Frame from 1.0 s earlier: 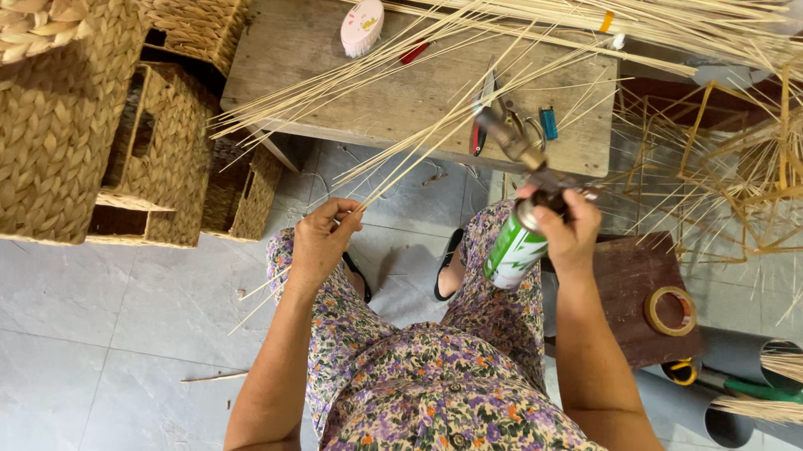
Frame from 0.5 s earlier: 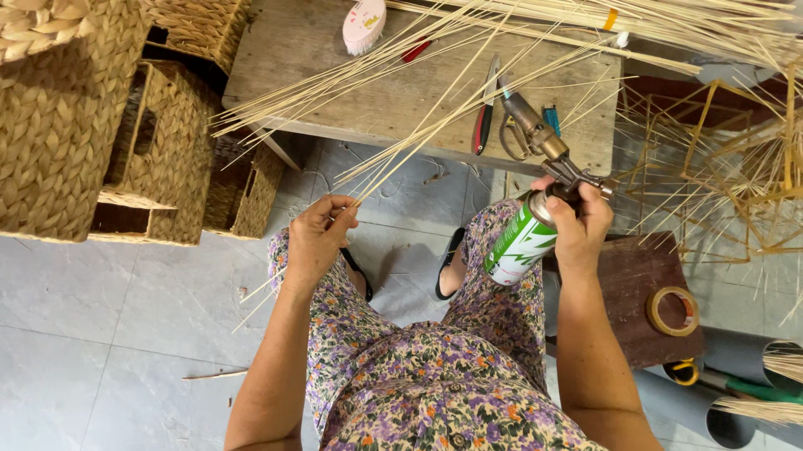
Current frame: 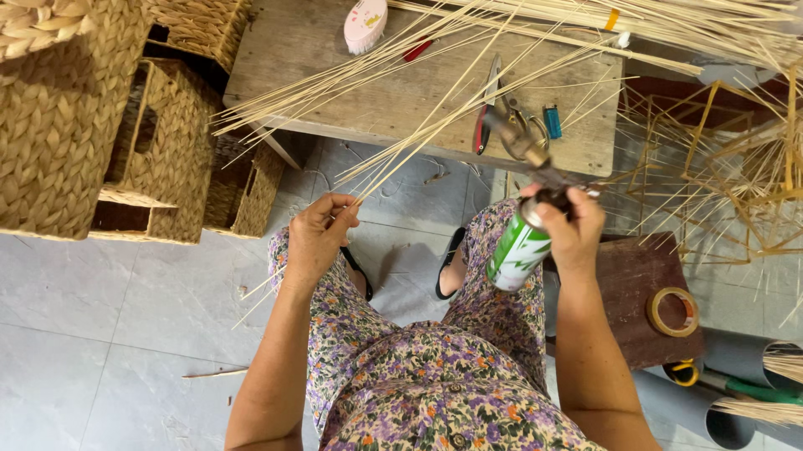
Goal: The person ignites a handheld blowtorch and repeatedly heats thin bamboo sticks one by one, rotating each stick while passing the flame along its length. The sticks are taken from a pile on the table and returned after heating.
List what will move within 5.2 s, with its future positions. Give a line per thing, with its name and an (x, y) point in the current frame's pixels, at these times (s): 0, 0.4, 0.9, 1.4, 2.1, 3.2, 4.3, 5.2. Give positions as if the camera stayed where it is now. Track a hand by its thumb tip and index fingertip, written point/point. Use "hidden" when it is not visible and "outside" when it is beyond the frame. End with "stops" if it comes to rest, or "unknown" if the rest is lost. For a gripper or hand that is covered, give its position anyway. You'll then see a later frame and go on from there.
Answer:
blowtorch with green and white gas canister: (533, 210) (542, 208) (554, 187) (508, 224) (512, 220) (515, 216) (556, 206) (551, 199)
small bunch of thin bamboo sticks: (385, 174) (386, 176) (385, 179) (384, 170) (387, 167) (386, 160) (429, 124) hidden
left hand: (354, 207)/(356, 203) (356, 208)/(358, 204) (357, 211)/(359, 206) (358, 196)/(362, 193) (366, 192)/(369, 190) (364, 189)/(366, 187) (448, 95)/(447, 91) (342, 99)/(341, 93)
right hand: (541, 202)/(538, 187) (554, 199)/(552, 180) (565, 182)/(565, 161) (505, 227)/(502, 193) (511, 220)/(510, 188) (513, 219)/(515, 184) (564, 210)/(574, 189) (560, 203)/(573, 194)

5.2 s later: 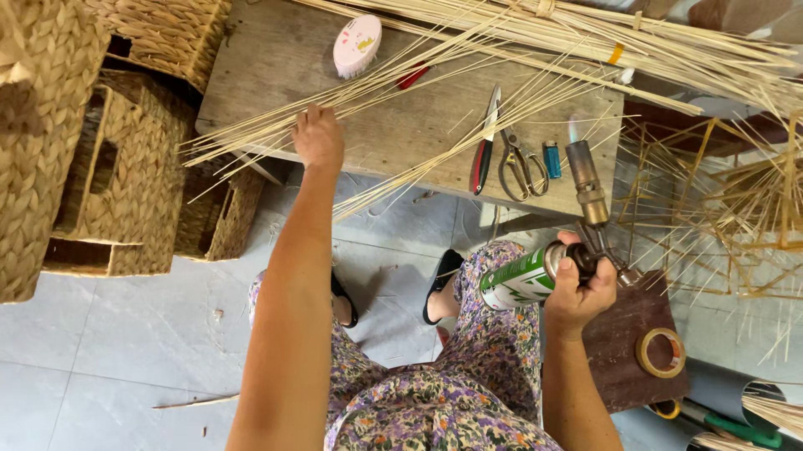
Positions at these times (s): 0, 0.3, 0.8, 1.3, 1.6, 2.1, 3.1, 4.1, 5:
blowtorch with green and white gas canister: (557, 253) (554, 252) (556, 251) (551, 249) (549, 248) (547, 245) (586, 243) (551, 266) (541, 273)
small bunch of thin bamboo sticks: hidden hidden (345, 114) (341, 106) (353, 95) (366, 143) (374, 241) (375, 225) (385, 224)
left hand: (333, 119)/(331, 113) (339, 112)/(333, 113) (337, 125)/(337, 113) (337, 118)/(338, 111) (357, 99)/(357, 94) (358, 161)/(368, 155) (338, 275)/(351, 263) (336, 265)/(345, 257) (351, 261)/(355, 260)
right hand: (568, 259)/(581, 249) (565, 259)/(573, 245) (564, 257)/(573, 238) (559, 250)/(569, 231) (558, 251)/(567, 231) (549, 241)/(567, 222) (600, 232)/(607, 217) (560, 257)/(564, 238) (545, 265)/(548, 248)

